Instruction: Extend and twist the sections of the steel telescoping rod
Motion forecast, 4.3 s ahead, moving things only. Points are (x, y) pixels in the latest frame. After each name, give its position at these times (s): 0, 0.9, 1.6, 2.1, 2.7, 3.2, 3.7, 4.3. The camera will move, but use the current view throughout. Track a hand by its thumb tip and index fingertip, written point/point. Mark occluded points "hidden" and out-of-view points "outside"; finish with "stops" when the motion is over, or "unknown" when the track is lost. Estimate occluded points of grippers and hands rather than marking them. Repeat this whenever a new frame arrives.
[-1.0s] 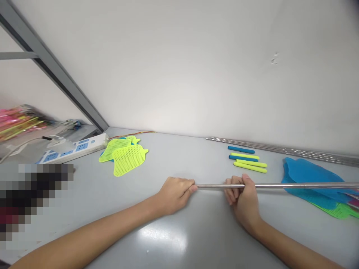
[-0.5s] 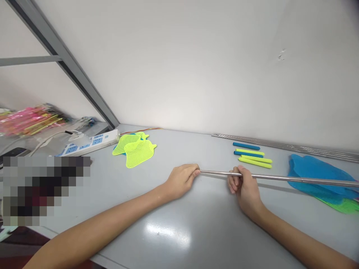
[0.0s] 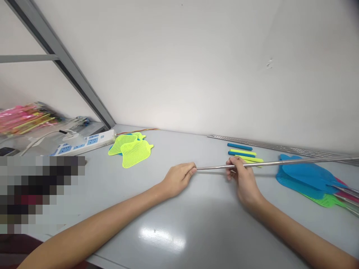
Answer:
steel telescoping rod: (272, 164) (257, 145) (231, 155) (231, 158) (227, 160) (224, 162) (217, 169) (216, 170)
left hand: (196, 169)/(193, 177) (208, 192)/(208, 212) (210, 204)/(208, 222) (208, 204)/(205, 222) (209, 206)/(206, 223) (210, 205)/(206, 223) (208, 203)/(204, 218) (207, 202)/(203, 215)
right hand: (234, 159)/(231, 164) (258, 115)/(271, 130) (231, 126)/(239, 138) (233, 129)/(240, 142) (228, 134)/(234, 147) (223, 138)/(230, 153) (215, 148)/(221, 161) (213, 152)/(219, 165)

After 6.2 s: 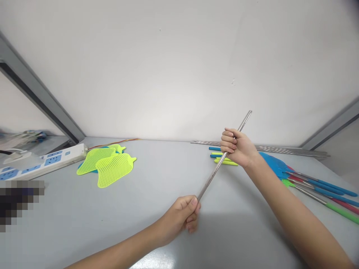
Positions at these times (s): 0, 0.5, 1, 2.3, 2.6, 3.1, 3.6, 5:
steel telescoping rod: (224, 155) (221, 159) (222, 158) (229, 157) (230, 158) (229, 159) (223, 163) (234, 156)
right hand: (227, 130)/(234, 136) (224, 134)/(230, 141) (225, 135)/(231, 141) (237, 132)/(240, 146) (236, 133)/(240, 146) (234, 135)/(238, 148) (225, 142)/(228, 156) (248, 124)/(253, 135)

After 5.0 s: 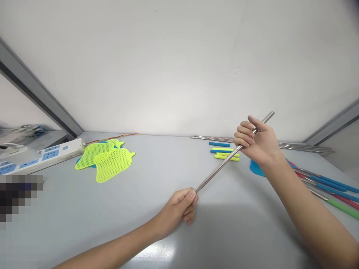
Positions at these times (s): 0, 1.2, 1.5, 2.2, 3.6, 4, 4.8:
steel telescoping rod: (234, 152) (221, 160) (216, 164) (221, 161) (234, 160) (232, 162) (222, 166)
right hand: (251, 118)/(255, 130) (223, 139)/(229, 150) (215, 145)/(222, 155) (213, 150)/(221, 160) (263, 119)/(273, 129) (261, 121)/(271, 134) (241, 128)/(250, 141)

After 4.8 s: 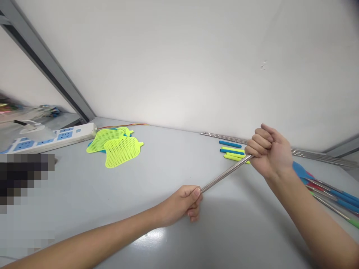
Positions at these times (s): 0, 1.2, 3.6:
steel telescoping rod: (236, 167) (220, 174) (208, 152)
left hand: (200, 188)/(196, 205) (199, 189)/(196, 205) (191, 169)/(190, 180)
right hand: (263, 127)/(272, 143) (238, 141)/(245, 155) (285, 163)/(281, 161)

